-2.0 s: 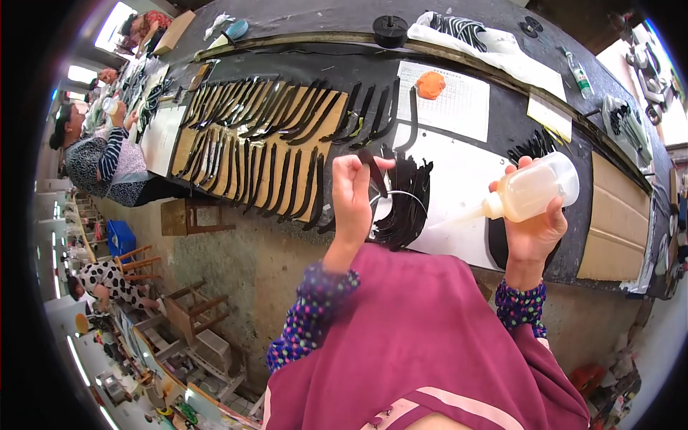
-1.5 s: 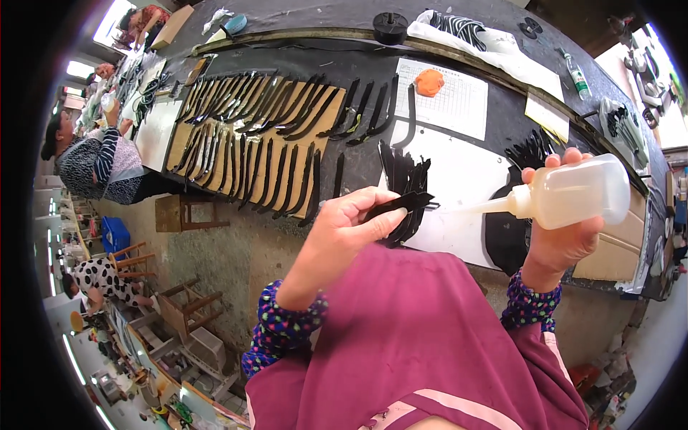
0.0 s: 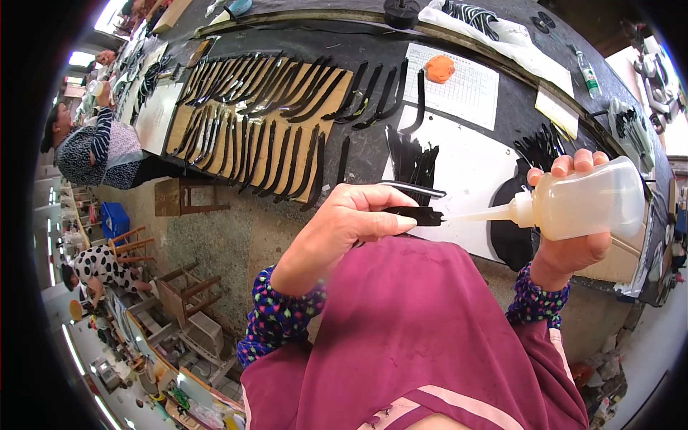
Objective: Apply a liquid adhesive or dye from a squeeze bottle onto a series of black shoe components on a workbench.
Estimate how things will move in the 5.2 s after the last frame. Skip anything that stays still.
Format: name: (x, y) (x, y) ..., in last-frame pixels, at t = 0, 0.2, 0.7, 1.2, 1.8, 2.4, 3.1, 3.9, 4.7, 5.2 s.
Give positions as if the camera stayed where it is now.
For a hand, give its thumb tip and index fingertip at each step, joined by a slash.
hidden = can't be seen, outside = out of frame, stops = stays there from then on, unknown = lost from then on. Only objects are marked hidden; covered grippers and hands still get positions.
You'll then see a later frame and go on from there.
translucent squeeze bottle: (581, 201) (579, 199) (578, 203) (579, 198) (578, 198) (576, 200) (572, 202) (570, 188) (562, 180) (562, 183)
left hand: (407, 225)/(413, 209) (407, 227)/(415, 211) (405, 225)/(414, 210) (414, 232)/(422, 221) (412, 228)/(420, 217) (406, 221)/(415, 205) (405, 214)/(412, 204) (406, 211)/(413, 206) (410, 223)/(418, 215) (405, 218)/(413, 208)
right hand: (607, 262)/(598, 155) (606, 255)/(595, 152) (603, 258)/(595, 156) (607, 261)/(598, 154) (604, 258)/(596, 156) (603, 257)/(594, 156) (599, 251)/(587, 160) (600, 218)/(580, 146) (598, 211)/(568, 135) (596, 213)/(568, 139)

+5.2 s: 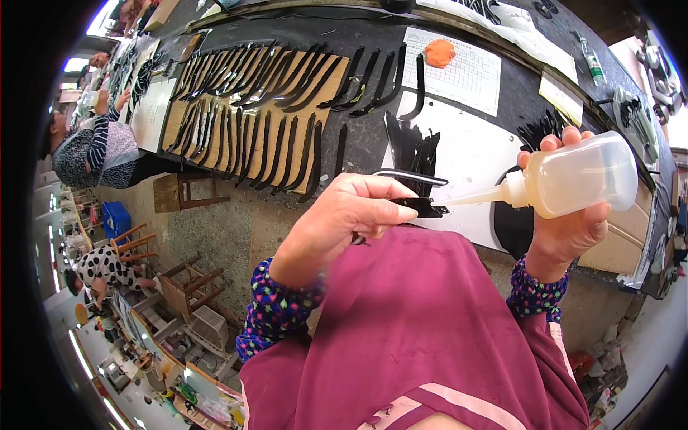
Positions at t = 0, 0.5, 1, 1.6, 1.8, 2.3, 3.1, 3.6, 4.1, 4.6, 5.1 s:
translucent squeeze bottle: (572, 176) (573, 180) (566, 182) (571, 175) (575, 173) (570, 161) (591, 135) (595, 159) (562, 123) (524, 72) (517, 66)
curved black shoe strip: (409, 205) (407, 203) (387, 179) (355, 151) (350, 168) stops
curved black shoe strip: (405, 174) (405, 174) (405, 174) (405, 174) (405, 174) (405, 174) (405, 174) (390, 122) (409, 117) (400, 100) (405, 86)
left hand: (405, 212)/(413, 201) (404, 209)/(413, 199) (376, 185)/(387, 175) (361, 149)/(356, 142) (398, 158)/(394, 146) (427, 167)/(414, 166) (444, 166)/(435, 160) (415, 121)/(409, 116) (424, 128)/(420, 130) (405, 112)/(413, 112) (408, 97)/(416, 100)
right hand: (607, 212)/(578, 129) (607, 216)/(579, 132) (602, 220)/(574, 134) (597, 194)/(577, 144) (601, 189)/(581, 146) (594, 174)/(574, 136) (612, 154)/(590, 110) (627, 189)/(603, 132) (589, 132)/(565, 97) (544, 72)/(524, 56) (532, 62)/(516, 52)

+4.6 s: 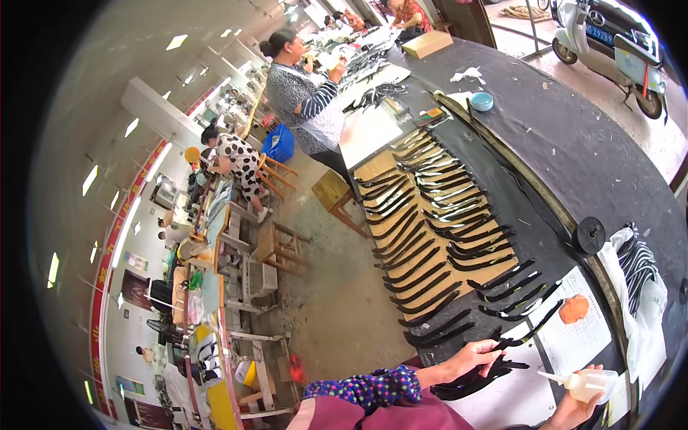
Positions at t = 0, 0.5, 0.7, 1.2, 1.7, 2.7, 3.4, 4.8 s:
translucent squeeze bottle: (590, 385) (593, 376) (597, 371) outside outside outside outside outside
curved black shoe strip: (503, 344) (517, 337) (520, 327) (515, 341) (459, 403) (445, 407) stops
left hand: (499, 352)/(505, 353) (512, 343)/(517, 345) (517, 330)/(522, 336) (509, 344)/(511, 349) (456, 407)/(462, 408) (441, 410)/(451, 410) stops
right hand: (598, 396)/(606, 370) (601, 383)/(607, 361) (605, 378)/(609, 356) outside/(587, 418) outside outside outside outside

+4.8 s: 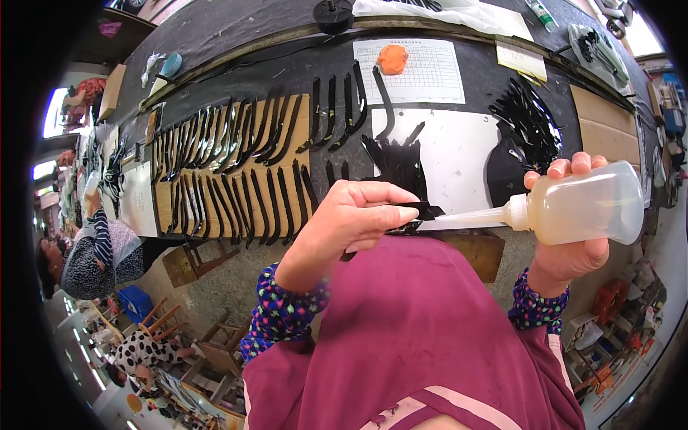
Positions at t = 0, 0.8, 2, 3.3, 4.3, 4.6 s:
translucent squeeze bottle: (578, 205) (577, 201) hidden (550, 182) (586, 201) (616, 221)
curved black shoe strip: (409, 209) (418, 226) (414, 217) (355, 201) (362, 196) (362, 196)
bunch of black shoe strips: (399, 172) (399, 172) (399, 172) (399, 172) (413, 176) (415, 171)
left hand: (405, 215)/(415, 207) (413, 231)/(420, 226) (407, 221)/(418, 213) (350, 186)/(349, 181) (414, 170)/(378, 153) (429, 189)/(396, 159)

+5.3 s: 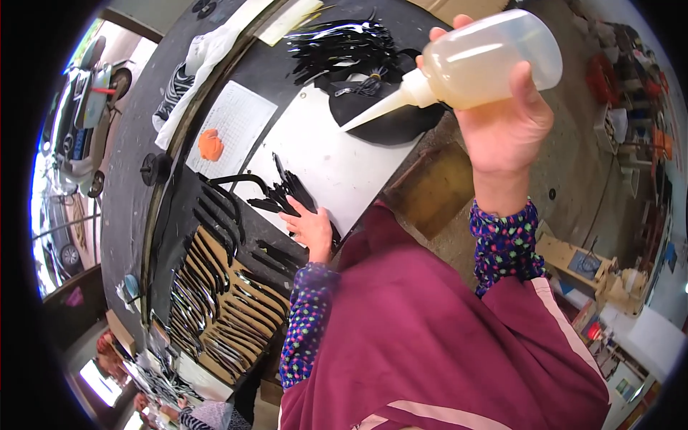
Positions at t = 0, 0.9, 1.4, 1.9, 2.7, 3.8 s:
translucent squeeze bottle: (486, 61) outside outside outside outside outside
curved black shoe strip: hidden hidden (295, 189) (309, 178) (224, 181) (219, 186)
bunch of black shoe strips: (297, 200) (280, 208) (302, 146) (311, 141) stops
left hand: (319, 210)/(288, 198) (314, 222)/(291, 198) (342, 169)/(307, 153) (310, 179)/(312, 192) (268, 171)/(274, 162) (294, 171)/(298, 159)
right hand: (539, 68)/(489, 16) outside outside outside outside outside

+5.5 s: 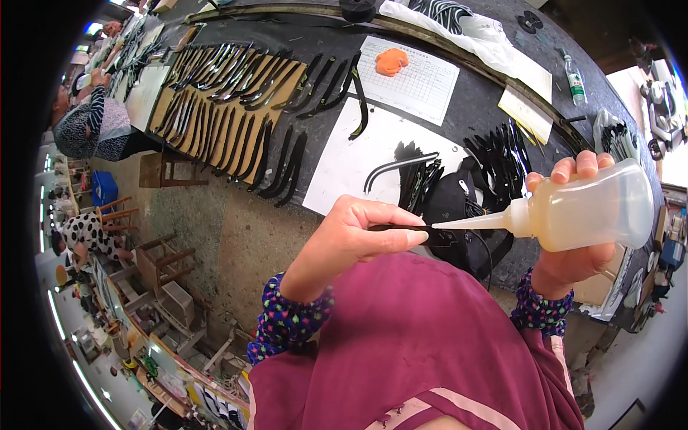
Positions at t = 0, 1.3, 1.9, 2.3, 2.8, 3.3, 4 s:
translucent squeeze bottle: hidden (586, 216) (586, 214) (586, 213) (585, 212) (580, 197) (580, 213)
curved black shoe strip: (403, 228) (412, 216) (410, 221) (411, 227) (415, 235) (370, 192) (307, 180)
left hand: (413, 238)/(420, 228) (409, 222)/(415, 214) (408, 230)/(414, 220) (411, 235)/(419, 225) (419, 240)/(423, 236) (362, 200)/(367, 205) (334, 150)/(327, 140)

